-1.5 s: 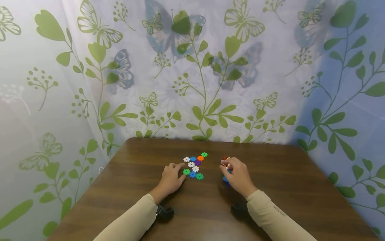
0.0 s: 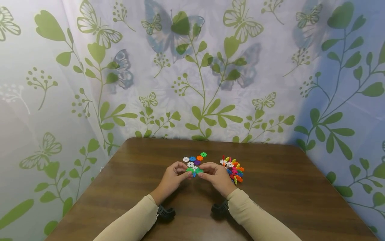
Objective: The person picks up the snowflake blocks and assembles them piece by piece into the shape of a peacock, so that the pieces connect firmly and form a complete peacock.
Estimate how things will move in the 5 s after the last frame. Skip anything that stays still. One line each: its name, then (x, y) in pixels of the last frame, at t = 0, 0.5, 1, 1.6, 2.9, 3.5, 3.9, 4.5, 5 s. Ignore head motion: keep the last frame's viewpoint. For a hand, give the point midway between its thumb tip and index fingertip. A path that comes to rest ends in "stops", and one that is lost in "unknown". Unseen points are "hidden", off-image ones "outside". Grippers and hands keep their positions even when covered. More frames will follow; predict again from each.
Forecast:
green snowflake block: (199, 171) (197, 173) (196, 173) (192, 166) (195, 170) stops
blue snowflake block: (194, 175) (194, 175) (194, 175) (194, 175) (206, 185) (203, 170) stops
right hand: (201, 172) (201, 173) (199, 174) (198, 179) (206, 187) (206, 169) stops

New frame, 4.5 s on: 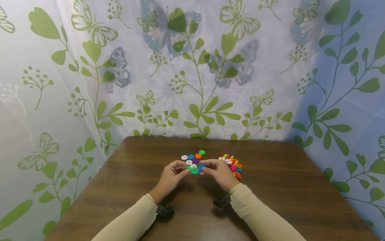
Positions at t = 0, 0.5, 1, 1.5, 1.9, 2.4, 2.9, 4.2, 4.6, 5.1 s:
light green snowflake block: (188, 167) (189, 167) (188, 168) (184, 163) (185, 164) (186, 165) (187, 166) (182, 164) stops
green snowflake block: (194, 170) (195, 170) (194, 170) (189, 164) (190, 164) (190, 165) (191, 168) (187, 165) stops
blue snowflake block: (201, 167) (200, 169) (199, 168) (191, 161) (193, 161) hidden hidden hidden hidden (186, 170)
white snowflake block: (194, 166) (194, 166) (194, 166) (194, 166) (196, 174) (198, 172) (197, 170) (193, 167) (190, 169) (189, 173)
left hand: (191, 169) (192, 169) (191, 169) (186, 164) (188, 165) (188, 167) (189, 169) (186, 166) (184, 163) (184, 163)
right hand: (203, 166) (202, 168) (201, 168) (200, 170) (199, 177) (199, 173) (198, 171) stops

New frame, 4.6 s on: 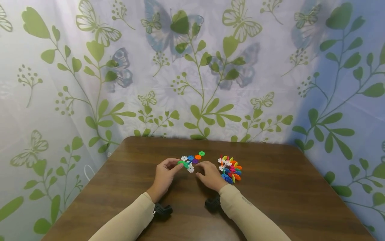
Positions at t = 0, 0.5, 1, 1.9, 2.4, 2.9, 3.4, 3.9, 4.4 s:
light green snowflake block: (181, 162) (182, 163) (184, 164) (187, 167) (188, 169) (190, 172) stops
green snowflake block: (185, 165) (185, 167) (187, 168) (188, 171) (188, 173) (189, 175) stops
blue snowflake block: hidden (186, 171) (188, 171) (188, 174) (188, 177) (189, 178) stops
white snowflake block: (191, 169) (189, 173) (190, 175) (188, 178) (187, 181) (189, 183) stops
purple snowflake block: (195, 161) (197, 166) (199, 172) (193, 168) (192, 171) (194, 172) stops
left hand: (185, 163) (185, 163) (187, 164) (189, 167) (190, 170) (192, 171) stops
right hand: (199, 169) (197, 169) (199, 171) (195, 169) (194, 171) (198, 172) (244, 158) (244, 171) (244, 169)

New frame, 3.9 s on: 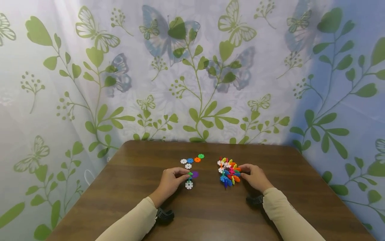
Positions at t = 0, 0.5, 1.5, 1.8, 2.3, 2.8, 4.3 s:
multicolored snowflake block assembly: (229, 172) (229, 172) (225, 172) (220, 173) (214, 175) stops
light green snowflake block: (190, 174) (190, 174) (198, 170) (201, 170) stops
green snowflake block: (189, 178) (190, 178) (197, 174) (199, 174) stops
blue snowflake block: (189, 180) (190, 180) (197, 177) (199, 176) hidden hidden hidden
white snowflake block: (189, 185) (189, 184) (196, 181) stops
purple snowflake block: (195, 175) (195, 175) (203, 172) (205, 171) stops
left hand: (193, 175) (193, 175) (200, 171) (203, 170) stops
right hand: (243, 172) (242, 170) (232, 161) (226, 162) (219, 163) (218, 163) (222, 166)

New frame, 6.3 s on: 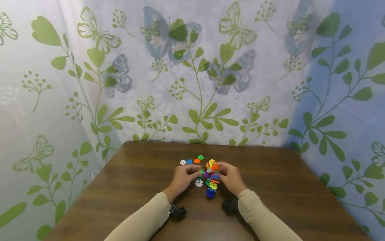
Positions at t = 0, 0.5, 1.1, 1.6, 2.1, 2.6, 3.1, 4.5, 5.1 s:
multicolored snowflake block assembly: (212, 177) (225, 176) (229, 177) stops
light green snowflake block: (202, 171) (216, 169) (223, 168) (229, 169) stops
green snowflake block: (201, 175) (214, 172) (220, 170) (225, 170) stops
white snowflake block: (199, 183) (212, 179) (216, 175) (220, 173) stops
purple snowflake block: (206, 175) (220, 173) hidden hidden hidden hidden hidden hidden hidden
white snowflake block: hidden hidden hidden hidden hidden (187, 168) (186, 168) (195, 171) (194, 175)
white snowflake block: (183, 163) (183, 163) (183, 163) (183, 163) (183, 163) (184, 163) (184, 163) (189, 170) (189, 172)
left hand: (205, 171) (205, 170) (202, 170) (201, 170) (193, 165) (193, 169) (188, 165) (192, 170) (192, 173)
right hand: (218, 170) (233, 169) (240, 174) (244, 178) (248, 166) (210, 162) (191, 171) (197, 170) (194, 173)

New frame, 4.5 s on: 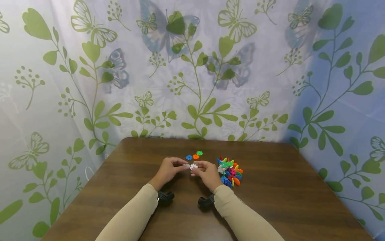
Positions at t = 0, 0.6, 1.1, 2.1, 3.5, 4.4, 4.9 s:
blue snowflake block: (189, 157) (189, 157) (189, 157) (186, 164) (186, 171) stops

